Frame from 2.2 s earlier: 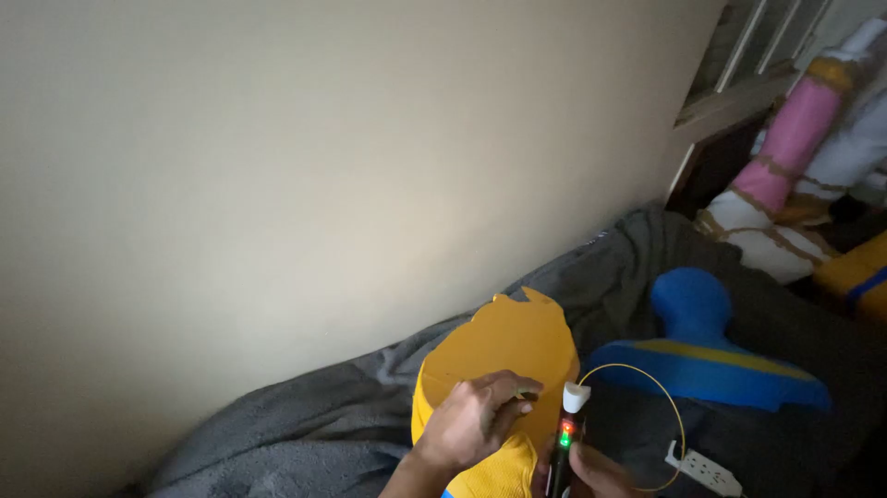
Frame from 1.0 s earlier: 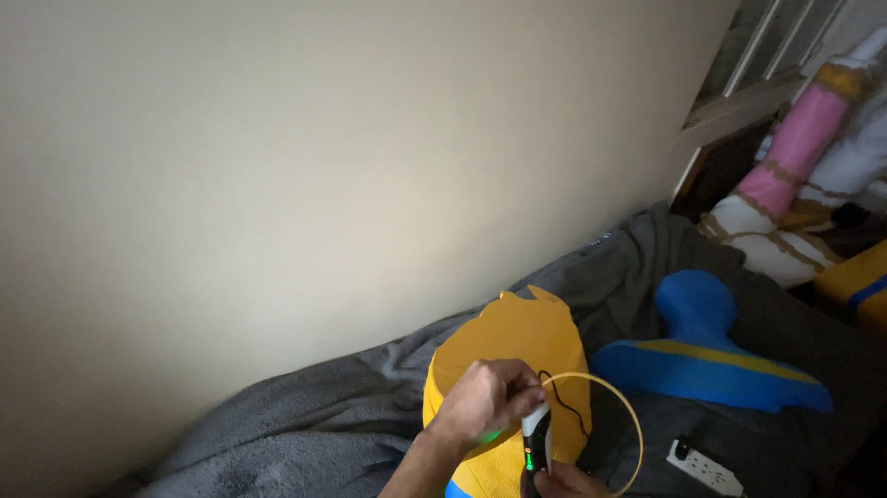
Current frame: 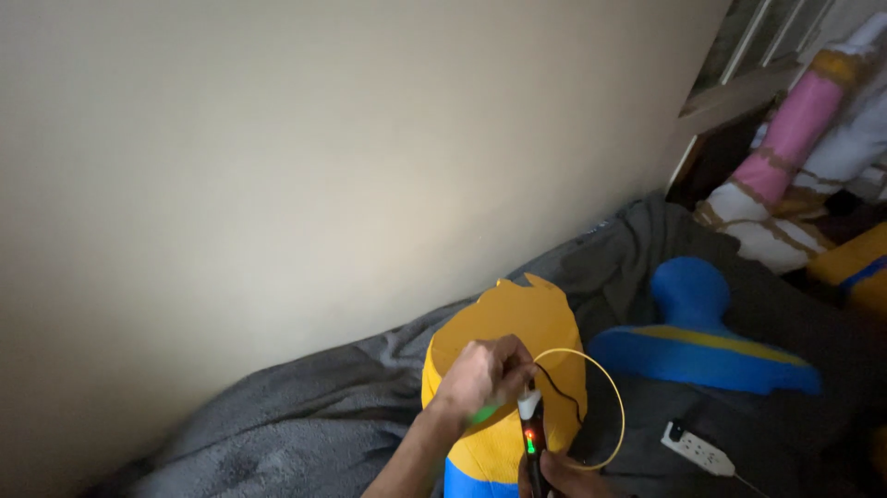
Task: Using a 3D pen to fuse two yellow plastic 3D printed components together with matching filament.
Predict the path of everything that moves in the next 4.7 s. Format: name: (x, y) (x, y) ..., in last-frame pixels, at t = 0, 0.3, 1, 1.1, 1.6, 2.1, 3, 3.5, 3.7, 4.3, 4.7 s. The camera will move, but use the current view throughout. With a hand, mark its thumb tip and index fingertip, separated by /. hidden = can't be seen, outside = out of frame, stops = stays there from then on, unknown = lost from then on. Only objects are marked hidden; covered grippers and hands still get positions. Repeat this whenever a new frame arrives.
left hand: (533, 371)/(524, 369) (530, 368)/(521, 363) (527, 363)/(519, 359) (527, 362)/(520, 358) (528, 358)/(520, 354) stops

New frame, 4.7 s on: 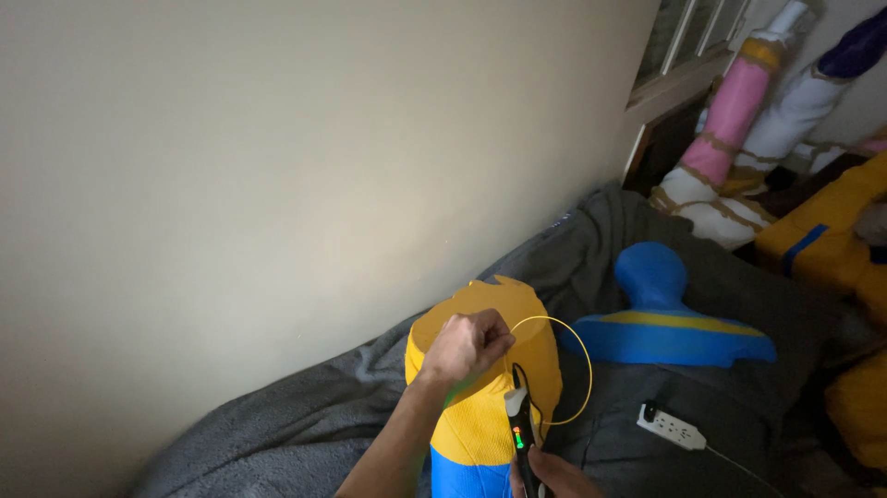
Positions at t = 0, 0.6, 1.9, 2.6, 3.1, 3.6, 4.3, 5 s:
black and white 3D pen: (523, 444) (522, 450) (524, 455) (525, 414) (522, 418) (524, 424) (524, 425) (525, 438)
yellow filament strand: (586, 353) (585, 354) (588, 344) (599, 335) (602, 362) (607, 366) (608, 366) (603, 358)
left hand: (509, 342)/(500, 338) (509, 341)/(501, 337) (508, 342)/(499, 340) (520, 354)/(513, 351) (515, 353)/(508, 352) (515, 354)/(511, 355) (516, 354)/(508, 352) (516, 348)/(510, 344)
right hand: (536, 448)/(518, 477) (535, 456)/(516, 478) (537, 458)/(525, 466) (533, 419)/(523, 462) (530, 421)/(518, 459) (532, 430)/(518, 453) (534, 433)/(520, 461) (531, 431)/(517, 460)

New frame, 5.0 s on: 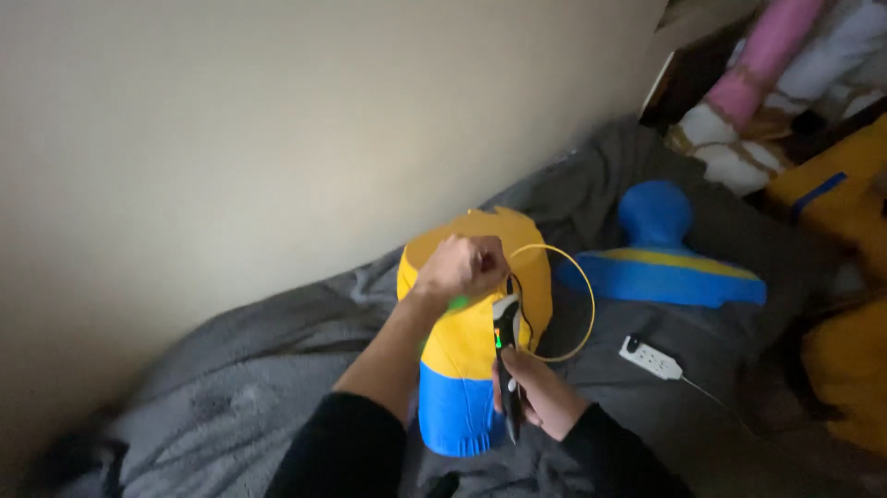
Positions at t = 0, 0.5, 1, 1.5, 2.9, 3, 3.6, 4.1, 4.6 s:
black and white 3D pen: (506, 354) (518, 361) (510, 364) (495, 367) (497, 379) (498, 379) (498, 383) stops
yellow filament strand: (589, 284) (574, 277) (571, 281) (558, 286) (568, 293) stops
right hand: (512, 348)/(497, 373) (522, 350)/(506, 383) (514, 360)/(498, 385) (499, 359)/(483, 386) (500, 370)/(486, 398) (499, 372)/(484, 398) (501, 373)/(484, 403) (500, 376)/(484, 405) (501, 380)/(485, 410)

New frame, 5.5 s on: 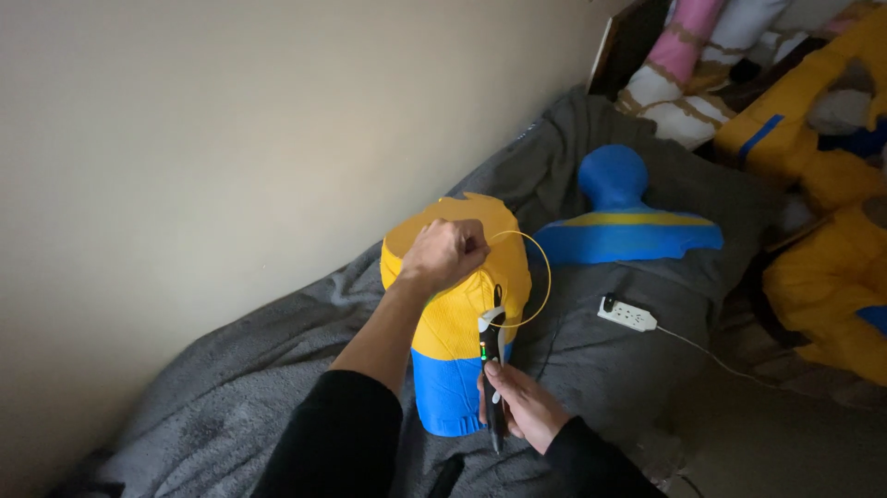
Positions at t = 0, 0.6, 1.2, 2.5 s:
black and white 3D pen: (491, 368) (493, 373) (490, 377) (589, 299)
yellow filament strand: (547, 263) (545, 269) (539, 275) (549, 228)
right hand: (494, 361)/(480, 388) (497, 367)/(483, 394) (489, 371)/(481, 399) (517, 303)/(528, 295)

